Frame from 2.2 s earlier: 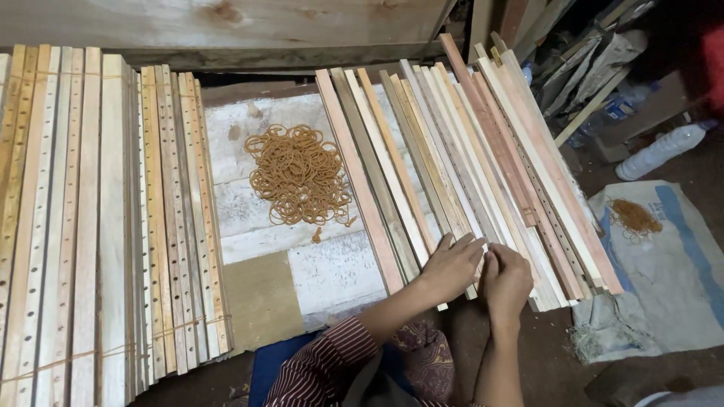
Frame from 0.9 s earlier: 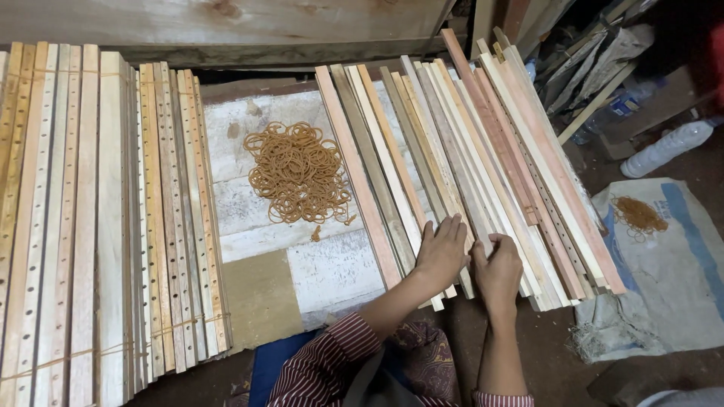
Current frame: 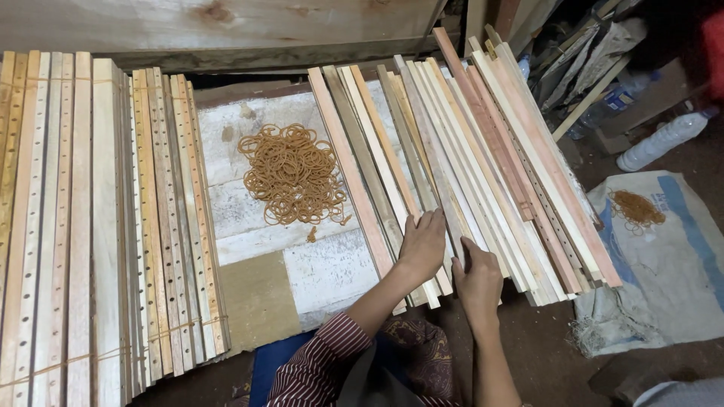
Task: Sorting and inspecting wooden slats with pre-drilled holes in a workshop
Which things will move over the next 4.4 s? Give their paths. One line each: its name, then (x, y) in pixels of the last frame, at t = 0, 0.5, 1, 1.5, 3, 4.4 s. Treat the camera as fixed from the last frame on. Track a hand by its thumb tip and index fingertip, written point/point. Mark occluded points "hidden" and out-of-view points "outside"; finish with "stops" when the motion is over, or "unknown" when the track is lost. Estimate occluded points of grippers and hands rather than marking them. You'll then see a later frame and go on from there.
pale drilled wooden slat bundle: (429, 172) (423, 176) (425, 187) (451, 162) (69, 314) (64, 317)
left hand: (441, 240)/(442, 216) (445, 243)/(439, 221) (450, 253)/(431, 233) (400, 296)/(392, 267) (270, 266)/(263, 246) (269, 260)/(259, 240)
right hand: (455, 261)/(465, 240) (444, 246)/(457, 244) (444, 280)/(458, 253) (407, 249)/(414, 222) (295, 241)/(308, 217) (336, 211)/(337, 205)

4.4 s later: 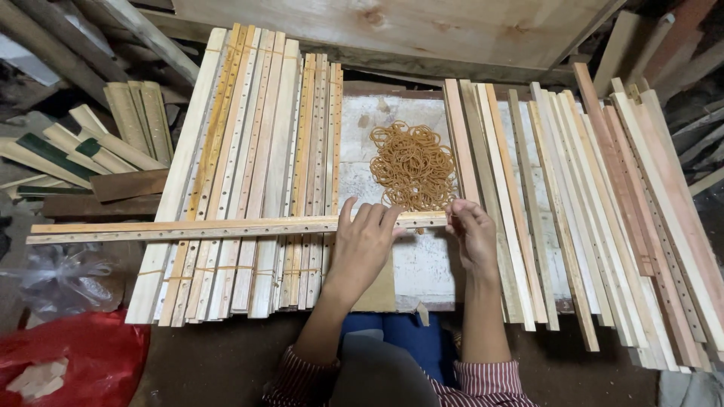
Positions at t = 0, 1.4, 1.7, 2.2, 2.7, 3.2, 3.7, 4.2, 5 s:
pale drilled wooden slat bundle: (238, 227) (253, 233) (232, 151) (377, 107) (442, 127) (453, 134) (584, 163) (416, 238) (246, 220)
tan rubber band: (450, 215) (439, 248) (448, 249) (444, 259) (442, 274) (440, 278) (336, 263) (235, 249) (81, 233)
left hand: (400, 229)/(397, 210) (411, 257)/(413, 236) (422, 253)/(415, 245) (437, 209)/(423, 182) (456, 226)/(451, 199) (455, 239)/(453, 212) (449, 302)/(453, 265) (304, 279)/(342, 233) (393, 216)/(385, 196)
right hand: (457, 206)/(457, 201) (444, 257)/(442, 241) (467, 255)/(462, 245) (451, 267)/(453, 251) (434, 281)/(431, 269) (428, 278)/(420, 285) (496, 243)/(500, 217) (598, 234)/(588, 211) (469, 199)/(449, 192)

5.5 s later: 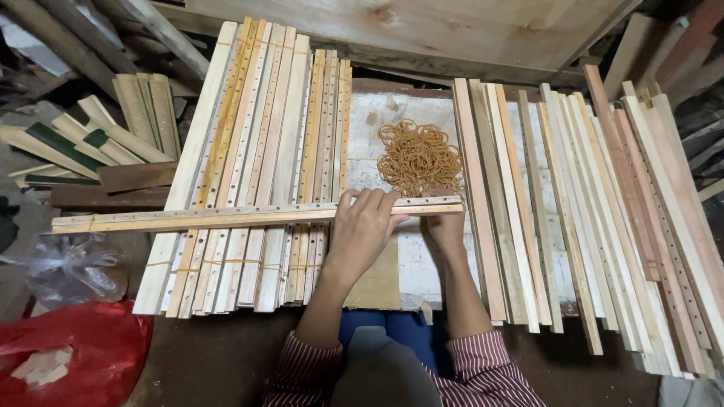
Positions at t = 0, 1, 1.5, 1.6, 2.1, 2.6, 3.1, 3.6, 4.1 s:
pale drilled wooden slat bundle: (258, 215) (254, 215) (258, 216) (258, 217) (272, 218) (272, 234) (238, 158) (385, 103) (438, 128)
tan rubber band: (92, 224) (89, 225) (92, 225) (92, 226) (100, 224) (88, 251) (58, 87) hidden hidden
tan rubber band: hidden (456, 215) (458, 214) (462, 212) (432, 219) (458, 223) (453, 247) (437, 256) (424, 278)
left hand: (403, 218)/(394, 197) (403, 218)/(394, 199) (404, 220)/(394, 200) (404, 220)/(395, 200) (413, 226)/(403, 205) (422, 236)/(414, 213) (428, 239)/(423, 226) (436, 214)/(420, 189) (436, 251)/(428, 224)
right hand: (418, 199)/(422, 187) (433, 209)/(435, 196) (445, 213)/(447, 194) (467, 206)/(476, 208) (431, 246)/(410, 248) (495, 242)/(489, 229) (465, 254)/(464, 239) (442, 264)/(446, 250) (418, 281)/(416, 280)

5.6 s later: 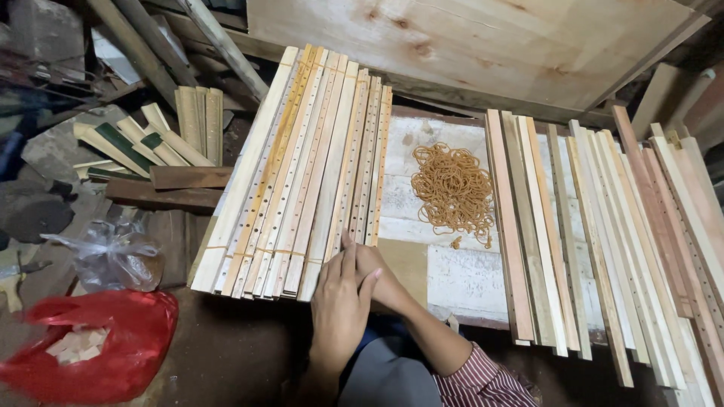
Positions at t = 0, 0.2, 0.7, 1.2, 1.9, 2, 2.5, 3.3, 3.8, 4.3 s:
yellow and grey-brown drilled slat bundle: (581, 243) (581, 243) (581, 243) (581, 243) (587, 235) (585, 235) (580, 226) (553, 247) (544, 252) (362, 236)
left hand: (376, 273)/(350, 242) (381, 270)/(346, 236) (388, 275)/(356, 242) (552, 329)/(556, 315) (580, 351)/(589, 318) (583, 346)/(583, 312) (572, 332)/(582, 307) (540, 323)/(536, 308) (441, 296)/(443, 265) (261, 239)/(269, 225)
right hand: (341, 268)/(336, 262) (338, 273)/(342, 260) (359, 269)/(359, 224) (554, 314)/(552, 304) (602, 351)/(616, 341) (595, 344)/(606, 334) (577, 330)/(592, 318) (562, 299)/(550, 293) (578, 243)/(593, 233) (519, 241)/(526, 232)

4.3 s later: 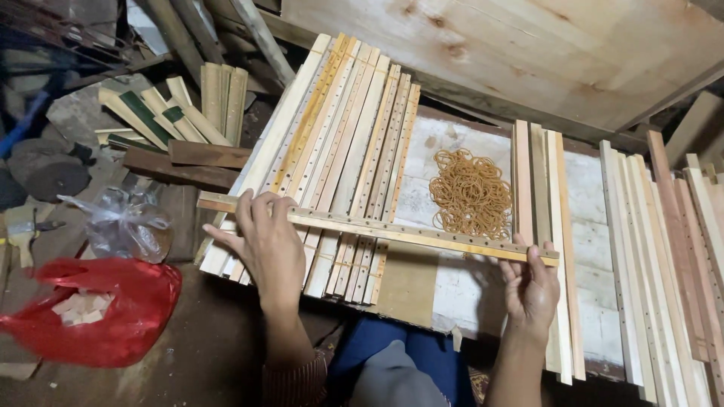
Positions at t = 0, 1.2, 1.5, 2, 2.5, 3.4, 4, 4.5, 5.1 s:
yellow and grey-brown drilled slat bundle: (379, 230) (312, 221) (317, 223) (316, 222) (318, 222) (340, 227) (330, 231) (302, 208) (487, 155)
tan rubber band: hidden (496, 237) (476, 223) (495, 232) (489, 233) (479, 270) (494, 280) (493, 297) (475, 307)
left hand: (281, 221)/(290, 209) (462, 271)/(456, 250) (465, 274)/(460, 252) (466, 271)/(461, 250) (466, 273)/(461, 251) (483, 270)/(494, 245) (482, 284)/(481, 262) (478, 327)/(445, 327) (492, 248)/(484, 225)
right hand: (540, 252)/(547, 244) (498, 242)/(496, 235) (472, 225)/(476, 219) (498, 230)/(501, 227) (496, 226)/(501, 221) (454, 300)/(452, 283) (522, 291)/(505, 265) (514, 305)/(510, 292) (471, 315)/(478, 297)

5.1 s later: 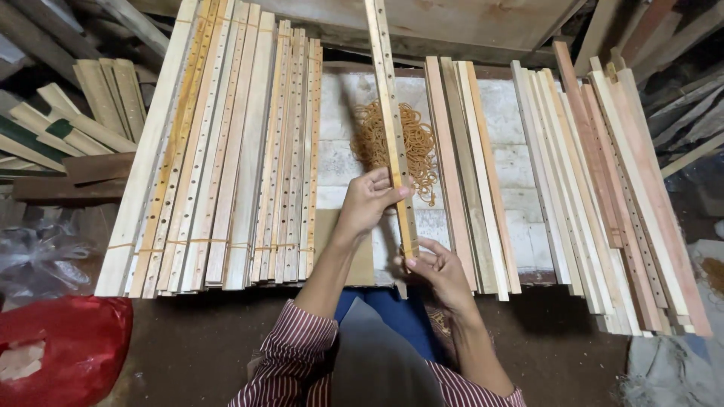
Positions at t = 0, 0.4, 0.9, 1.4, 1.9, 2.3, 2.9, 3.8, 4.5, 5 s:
yellow and grey-brown drilled slat bundle: (388, 96) (413, 124) (417, 123) (417, 133) (427, 134) (429, 136) (507, 172) (240, 188) (194, 193) (198, 190)
tan rubber band: (409, 253) (413, 260) (406, 265) (410, 260) (408, 263) (410, 260) (402, 299) hidden (35, 190) (37, 188)
left hand: (410, 192)/(401, 170) (417, 218)/(413, 197) (416, 227)/(411, 206) (417, 232)/(411, 213) (421, 234)/(418, 211) (422, 236)/(420, 211) (424, 276)/(427, 249) (204, 215)/(207, 166) (365, 203)/(354, 181) (365, 203)/(355, 181)
right hand: (406, 262)/(412, 242) (402, 246)/(396, 251) (391, 271)/(396, 274) (399, 257)/(392, 254) (398, 263)/(390, 267) (408, 261)/(394, 267) (467, 219)/(462, 202) (451, 183)/(453, 175) (420, 141)/(420, 139) (413, 142)/(419, 141)

